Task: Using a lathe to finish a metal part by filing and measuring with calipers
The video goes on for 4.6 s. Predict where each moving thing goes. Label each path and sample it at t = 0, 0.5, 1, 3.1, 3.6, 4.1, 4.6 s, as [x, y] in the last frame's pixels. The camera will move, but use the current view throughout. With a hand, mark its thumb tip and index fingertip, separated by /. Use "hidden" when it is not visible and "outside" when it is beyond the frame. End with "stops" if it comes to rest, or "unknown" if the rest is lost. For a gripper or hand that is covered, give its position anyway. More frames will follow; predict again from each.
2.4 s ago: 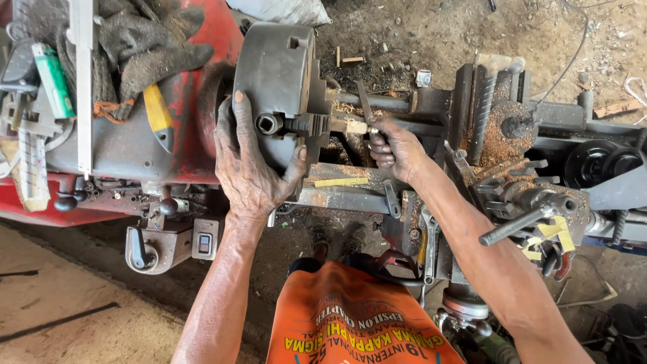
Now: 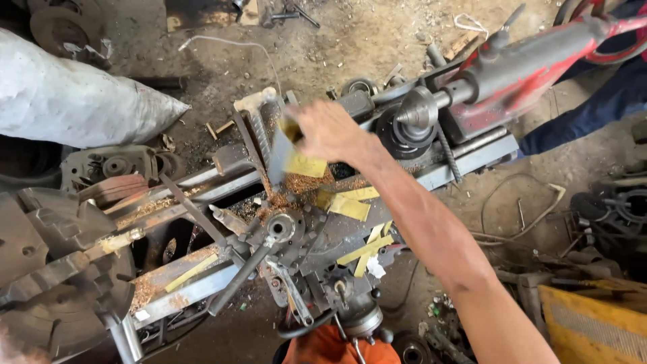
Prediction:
black metal pulley: [406, 136] [406, 136] [406, 124] hidden hidden [419, 355] [245, 243]
yellow and black sandpaper sheet: [296, 155] [316, 150] stops
round steel lathe chuck: hidden hidden [16, 273] [13, 297] [13, 297] [13, 297] [17, 280]
right hand: [304, 140]/[297, 128] [331, 156]/[336, 122] [383, 138]/[429, 121] unknown

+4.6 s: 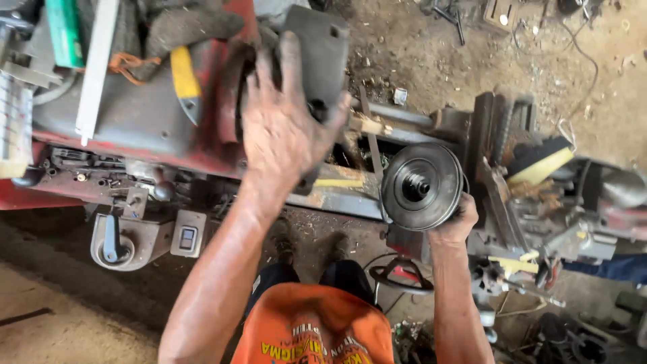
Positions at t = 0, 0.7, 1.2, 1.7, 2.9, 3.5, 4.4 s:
black metal pulley: [423, 187] [395, 124] [400, 126] [401, 124] [397, 124] [394, 126] [402, 124]
round steel lathe chuck: [303, 91] [329, 71] [329, 68] [329, 69] [330, 69] [318, 80] [297, 80]
left hand: [349, 97]/[284, 32] [343, 94]/[284, 38] [340, 93]/[284, 38] [337, 90]/[284, 38] [342, 89]/[282, 35] [346, 92]/[287, 28] [349, 82]/[301, 26]
right hand: [455, 197]/[452, 201] [419, 121]/[398, 109] [414, 120]/[396, 105] [416, 124]/[403, 115] [411, 125]/[409, 121] [409, 120]/[410, 109] [414, 117]/[417, 95]

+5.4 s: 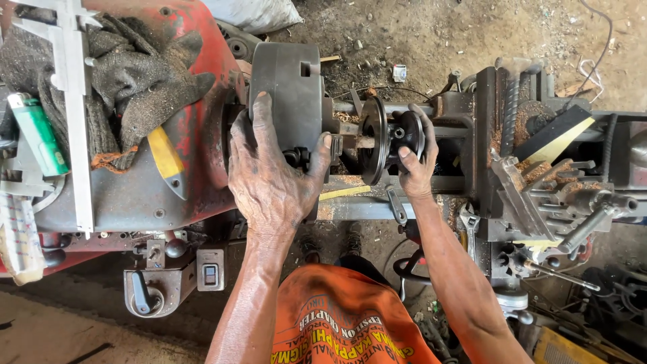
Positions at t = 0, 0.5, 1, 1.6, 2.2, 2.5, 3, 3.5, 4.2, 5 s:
round steel lathe chuck: [288, 116] [289, 117] [288, 116] [290, 115] [291, 111] [299, 103] stops
right hand: [404, 150]/[412, 108] [407, 145]/[410, 108] [405, 150]/[411, 109] [407, 143]/[409, 108] [398, 145]/[404, 109] [395, 144]/[396, 111] [400, 148]/[404, 113] [404, 148]/[410, 113] [401, 148]/[401, 109] [400, 147]/[401, 107]

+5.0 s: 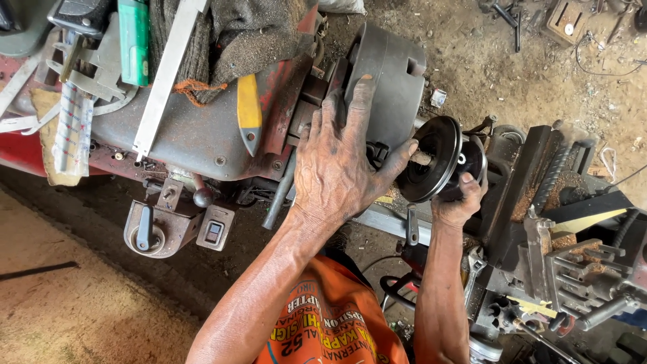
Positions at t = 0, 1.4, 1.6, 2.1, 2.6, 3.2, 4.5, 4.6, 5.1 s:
black metal pulley: [441, 160] [461, 186] [462, 185] [473, 187] stops
flat file with grey handle: [412, 226] [412, 226] [412, 226] [412, 226] [412, 226] [412, 226] [412, 226] [412, 226] [417, 171]
narrow sandpaper strip: [384, 199] [384, 199] [384, 199] [384, 199] [384, 199] [370, 203] [387, 194] [414, 192] [465, 179]
round steel lathe chuck: [384, 99] [375, 103] [375, 103] [373, 103] [368, 121] stops
blue-grey switch lever: [145, 229] [145, 229] [145, 229] [145, 229] [145, 229] [123, 238] [141, 234] stops
left hand: [415, 147]/[365, 77] [425, 144]/[383, 80] [428, 144]/[388, 80] [424, 143]/[390, 79] [369, 208]/[344, 175] [120, 214]/[91, 218] [377, 247]/[371, 240] [385, 237]/[377, 231] [424, 175]/[417, 178]
right hand: [463, 177]/[473, 138] [458, 192]/[499, 165] [463, 195]/[502, 166] [481, 208]/[523, 173] [413, 205]/[422, 196] [369, 211]/[375, 196] [390, 206]/[387, 199] [407, 208]/[406, 203] [448, 192]/[448, 190]

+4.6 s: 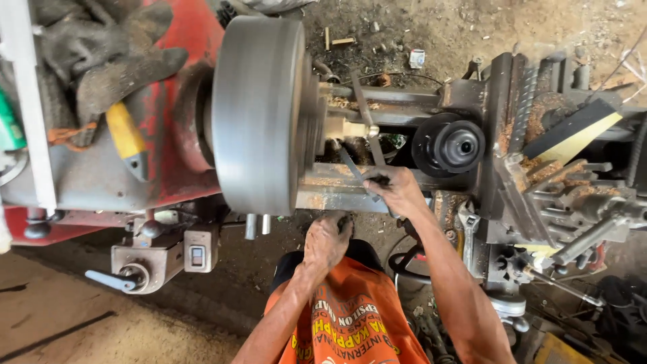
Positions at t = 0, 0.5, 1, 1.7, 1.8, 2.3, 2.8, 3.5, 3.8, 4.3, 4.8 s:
flat file with grey handle: [375, 145] [380, 144] [360, 179] [362, 189] [365, 194] [369, 198] [370, 199] [372, 199] [373, 202] [373, 197] [374, 191]
narrow sandpaper strip: [356, 170] [405, 140] hidden hidden hidden hidden hidden hidden hidden hidden hidden
left hand: [352, 221]/[347, 217] [383, 147]/[380, 152] [360, 179]/[364, 196] [374, 199]/[377, 207] [379, 190]/[378, 195] [378, 191]/[383, 199] [378, 184]/[383, 198] [375, 182]/[387, 197] [377, 184]/[390, 199] [377, 176]/[388, 191] [377, 174]/[387, 187]
right hand: [363, 186]/[362, 181] [400, 159]/[403, 155] [364, 157]/[370, 156] [358, 156]/[364, 149] [358, 154]/[364, 147] [364, 149]/[369, 146] [364, 144]/[369, 144] [358, 141]/[364, 142] [360, 144]/[366, 145] [360, 146]/[366, 140] [360, 143]/[367, 136]

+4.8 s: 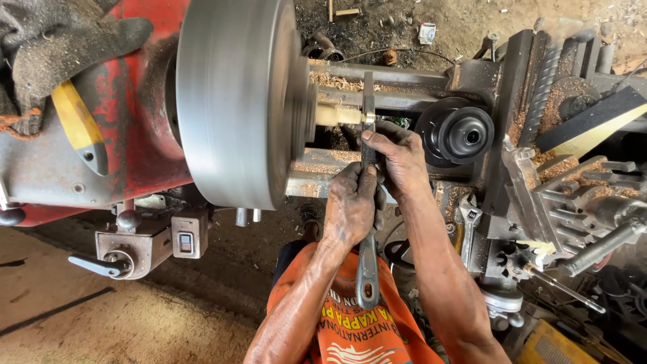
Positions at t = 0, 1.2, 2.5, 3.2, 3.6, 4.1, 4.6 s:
flat file with grey handle: [368, 184] [368, 181] [365, 202] [364, 200] [363, 207] [358, 153] [358, 153]
left hand: [372, 166]/[383, 181] [373, 163]/[385, 178] [368, 190]/[380, 209] [369, 189]/[382, 208] [369, 193]/[381, 208] [320, 237]/[320, 225] [101, 245]/[78, 261]
right hand: [354, 131]/[363, 123] [353, 130]/[366, 120] [349, 153]/[358, 142] [353, 153]/[360, 142] [355, 155]/[362, 144] [355, 121]/[359, 119] [362, 139]/[358, 136]

